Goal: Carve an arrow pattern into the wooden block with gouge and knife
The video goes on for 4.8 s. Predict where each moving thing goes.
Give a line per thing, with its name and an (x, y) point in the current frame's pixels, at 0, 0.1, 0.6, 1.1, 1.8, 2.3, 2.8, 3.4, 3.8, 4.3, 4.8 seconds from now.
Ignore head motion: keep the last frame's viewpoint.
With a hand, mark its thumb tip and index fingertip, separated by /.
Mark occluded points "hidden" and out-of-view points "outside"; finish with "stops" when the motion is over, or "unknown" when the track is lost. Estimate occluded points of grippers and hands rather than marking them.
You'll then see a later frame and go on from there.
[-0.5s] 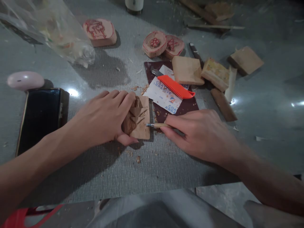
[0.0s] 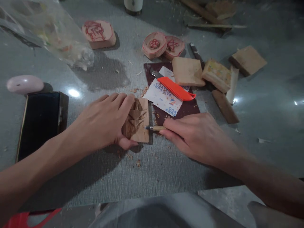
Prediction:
left hand: (137, 143)/(131, 109) (136, 146)/(129, 108) (136, 146)/(128, 109) (136, 139)/(128, 111) (137, 145)/(129, 111) (139, 144)/(130, 112) (139, 141)/(130, 113) (139, 144)/(129, 112) (142, 142)/(128, 111) (143, 140)/(129, 111) (144, 140)/(128, 110)
right hand: (161, 129)/(171, 135) (160, 129)/(170, 136) (158, 129)/(168, 137) (159, 129)/(169, 135) (161, 127)/(173, 134) (160, 129)/(172, 135) (160, 129)/(171, 135) (159, 129)/(169, 135) (156, 130)/(164, 136) stops

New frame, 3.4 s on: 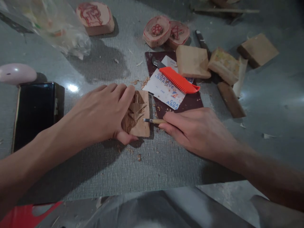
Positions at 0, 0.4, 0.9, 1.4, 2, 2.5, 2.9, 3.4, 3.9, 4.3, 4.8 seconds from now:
left hand: (140, 138)/(129, 105) (142, 136)/(128, 104) (144, 134)/(129, 104) (145, 134)/(128, 103) (139, 137)/(129, 105) (131, 139)/(131, 101) (134, 138)/(132, 103) (137, 135)/(132, 103) (139, 138)/(131, 107) (139, 139)/(130, 108) (137, 141)/(131, 107)

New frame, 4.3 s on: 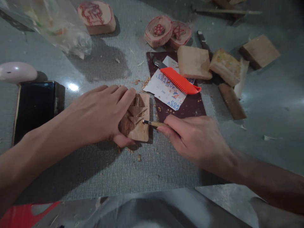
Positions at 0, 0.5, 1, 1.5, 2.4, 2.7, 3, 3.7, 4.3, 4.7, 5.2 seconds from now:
carved wooden block: (137, 117) (137, 119) (138, 116) (143, 123) stops
wooden-handled carving gouge: (158, 125) (159, 124) (158, 122) (149, 126) (166, 108) (162, 118) (171, 113) (163, 126) (157, 132) (158, 128) (156, 134)
left hand: (139, 139)/(130, 108) (137, 142)/(131, 107) (140, 145)/(129, 107) (143, 149)/(134, 111) (144, 156)/(135, 111) (144, 152)/(136, 112) (145, 153)/(136, 112) (142, 152)/(136, 111) (141, 152)/(136, 109) (144, 152)/(135, 110) (141, 146)/(137, 109)
right hand: (158, 124)/(169, 132) (159, 126)/(172, 130) (159, 120)/(173, 129) (157, 125)/(153, 122) (171, 106)/(174, 116) (168, 114)/(173, 124) (181, 107)/(186, 122) (166, 120)/(177, 129) (158, 130)/(172, 134) (160, 126)/(173, 132) (156, 134)/(169, 135)

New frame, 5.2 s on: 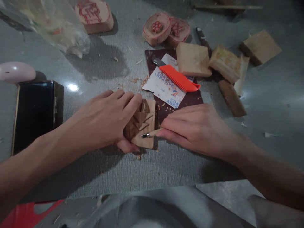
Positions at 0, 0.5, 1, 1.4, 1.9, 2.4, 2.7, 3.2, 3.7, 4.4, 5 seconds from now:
wooden-handled carving gouge: (156, 132) (164, 127) (163, 128) (162, 129) (160, 129) (161, 129) (161, 128) (162, 128) (156, 135) (160, 129) (165, 127)
right hand: (155, 132)/(169, 133) (160, 130)/(179, 129) (164, 130)/(178, 132) (163, 131)/(177, 135) (161, 131)/(176, 134) (160, 132)/(175, 134) (160, 131)/(173, 132) (162, 132)/(179, 133) (156, 135)/(170, 138) (160, 132)/(175, 134) (162, 130)/(181, 134)

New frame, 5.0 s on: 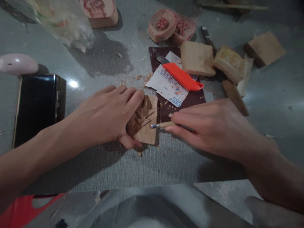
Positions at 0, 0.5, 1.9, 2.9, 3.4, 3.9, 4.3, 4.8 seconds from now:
carved wooden block: (143, 119) (145, 119) (142, 118) (143, 112) stops
wooden-handled carving gouge: (166, 125) (160, 129) (163, 122) (161, 120) (164, 120) (163, 122) stops
left hand: (142, 144)/(138, 106) (143, 141)/(136, 106) (145, 139)/(135, 104) (142, 138)/(133, 101) (140, 142)/(131, 101) (146, 137)/(134, 103) (146, 139)/(133, 103) (143, 137)/(133, 101)
right hand: (163, 128)/(182, 132) (159, 130)/(174, 134) (162, 124)/(177, 128) (161, 122)/(173, 128) (165, 120)/(177, 126) (163, 123)/(176, 131) (165, 124)/(176, 130) (161, 123)/(175, 130)

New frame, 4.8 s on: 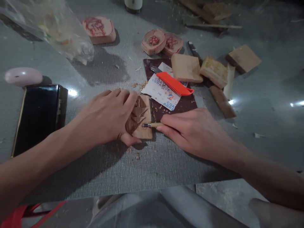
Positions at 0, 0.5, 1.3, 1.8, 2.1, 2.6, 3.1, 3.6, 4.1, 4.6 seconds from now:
left hand: (141, 141)/(131, 107) (140, 142)/(132, 108) (140, 144)/(131, 109) (138, 147)/(132, 108) stops

